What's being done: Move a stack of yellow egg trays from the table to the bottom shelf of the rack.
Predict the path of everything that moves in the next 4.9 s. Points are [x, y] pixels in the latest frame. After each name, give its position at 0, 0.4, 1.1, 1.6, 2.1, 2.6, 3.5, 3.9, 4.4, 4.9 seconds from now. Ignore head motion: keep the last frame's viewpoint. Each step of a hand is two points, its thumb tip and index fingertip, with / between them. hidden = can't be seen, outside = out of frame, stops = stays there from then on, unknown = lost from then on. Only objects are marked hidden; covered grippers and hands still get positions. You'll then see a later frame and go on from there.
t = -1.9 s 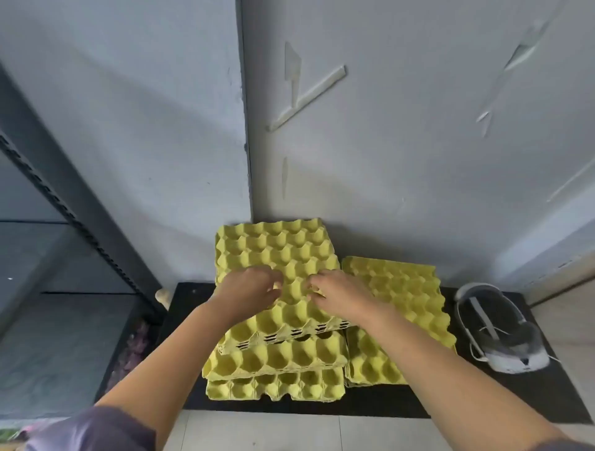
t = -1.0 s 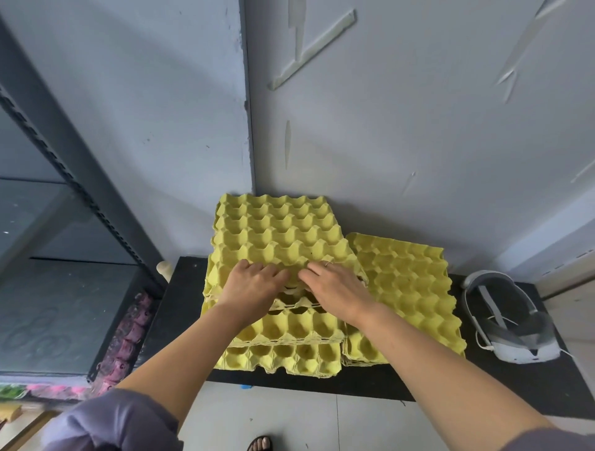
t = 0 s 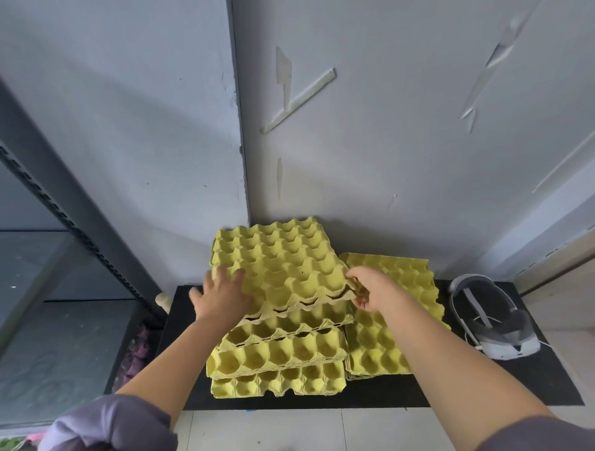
stack of yellow egg trays: [277, 267] [275, 264] [264, 260] [232, 314] outside outside outside outside outside outside
left hand: [253, 289]/[243, 266] [231, 283]/[211, 276] [198, 300]/[186, 303] [150, 411]/[140, 394] outside outside outside outside outside outside
right hand: [345, 279]/[348, 283] [349, 271]/[341, 261] [375, 281]/[363, 261] [401, 323]/[386, 293] [95, 410]/[77, 410] outside outside outside outside outside

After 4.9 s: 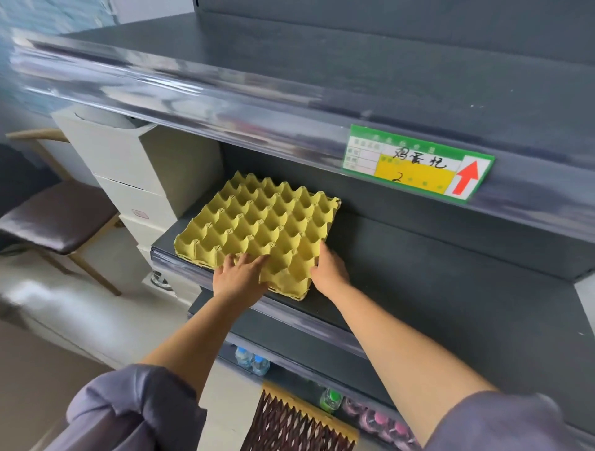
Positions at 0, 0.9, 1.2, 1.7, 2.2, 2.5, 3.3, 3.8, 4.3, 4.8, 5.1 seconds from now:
stack of yellow egg trays: [261, 231] [297, 244] stops
left hand: [272, 278]/[267, 247] [502, 314]/[494, 301] outside outside outside outside outside outside outside outside outside
right hand: [316, 265]/[320, 240] [570, 336]/[566, 323] outside outside outside outside outside outside outside outside outside

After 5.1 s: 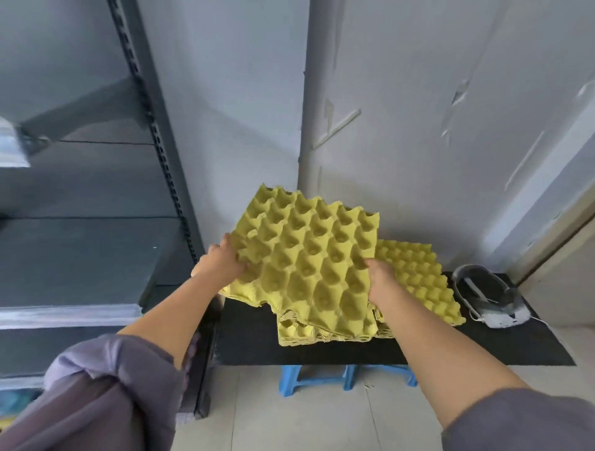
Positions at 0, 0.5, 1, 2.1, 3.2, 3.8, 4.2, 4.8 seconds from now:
stack of yellow egg trays: [305, 260] [194, 257] [140, 258] [132, 264] [101, 247] stops
stack of yellow egg trays: [312, 300] [312, 300] [312, 300] [312, 300] [312, 300] [312, 300] [312, 300] [319, 272]
left hand: [248, 262]/[228, 239] [68, 281]/[68, 274] outside/[3, 268] outside/[1, 262] [207, 266]/[211, 258] [316, 268]/[318, 267] [312, 290]/[315, 288] [296, 323]/[298, 314]
right hand: [357, 260]/[358, 265] [225, 252]/[226, 250] [153, 237]/[155, 233] [117, 256]/[136, 234] [260, 258]/[266, 251] [350, 276]/[347, 277] [345, 289]/[341, 290] [334, 320]/[333, 316]

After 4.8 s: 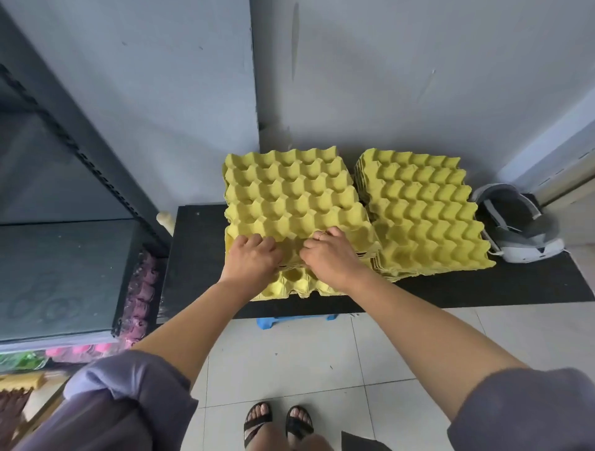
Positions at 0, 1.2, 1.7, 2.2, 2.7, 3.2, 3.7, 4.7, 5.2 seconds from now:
stack of yellow egg trays: [296, 205] [300, 174] [299, 146] [224, 154] outside outside outside outside outside
left hand: [259, 282]/[262, 270] [249, 214]/[257, 204] [229, 148]/[200, 132] [142, 184]/[116, 165] outside unknown
right hand: [316, 275]/[315, 272] [348, 224]/[328, 208] [366, 210]/[342, 189] [327, 227]/[337, 168] [37, 209]/[84, 192] outside outside outside outside

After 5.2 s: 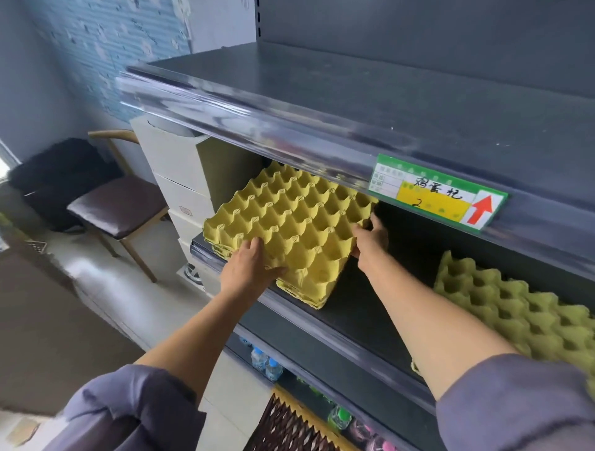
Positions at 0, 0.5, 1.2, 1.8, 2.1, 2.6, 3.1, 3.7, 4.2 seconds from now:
stack of yellow egg trays: [290, 226] [292, 234] [300, 237] stops
left hand: [287, 267]/[262, 242] [288, 263]/[268, 245] [324, 271]/[316, 247] outside outside outside outside outside outside
right hand: [352, 225]/[369, 212] [347, 247]/[359, 225] [387, 265]/[388, 244] outside outside outside outside outside outside

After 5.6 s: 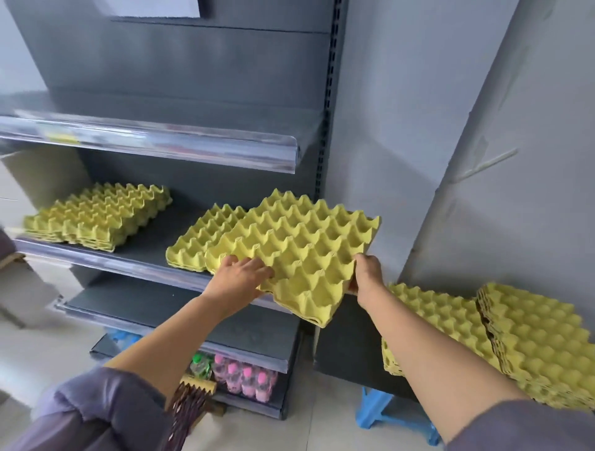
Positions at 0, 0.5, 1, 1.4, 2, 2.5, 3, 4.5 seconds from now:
stack of yellow egg trays: [297, 251] [246, 237] [243, 252] [242, 246] [222, 236] [222, 236] hidden hidden
stack of yellow egg trays: [442, 321] [442, 321] [442, 321] [442, 321] [442, 321] [442, 321] [442, 321] [433, 333]
left hand: [271, 290]/[277, 268] [200, 247]/[207, 231] [205, 253]/[210, 237] [213, 235]/[216, 232] [311, 242]/[313, 245] [427, 308]/[429, 308] [428, 352]/[434, 343] [384, 347]/[388, 344]
right hand: [353, 258]/[347, 260] [271, 217]/[272, 222] [266, 222]/[266, 229] [264, 218]/[275, 214] [356, 248]/[359, 239] [486, 320]/[484, 317] [482, 361]/[480, 355] [428, 375]/[425, 364]

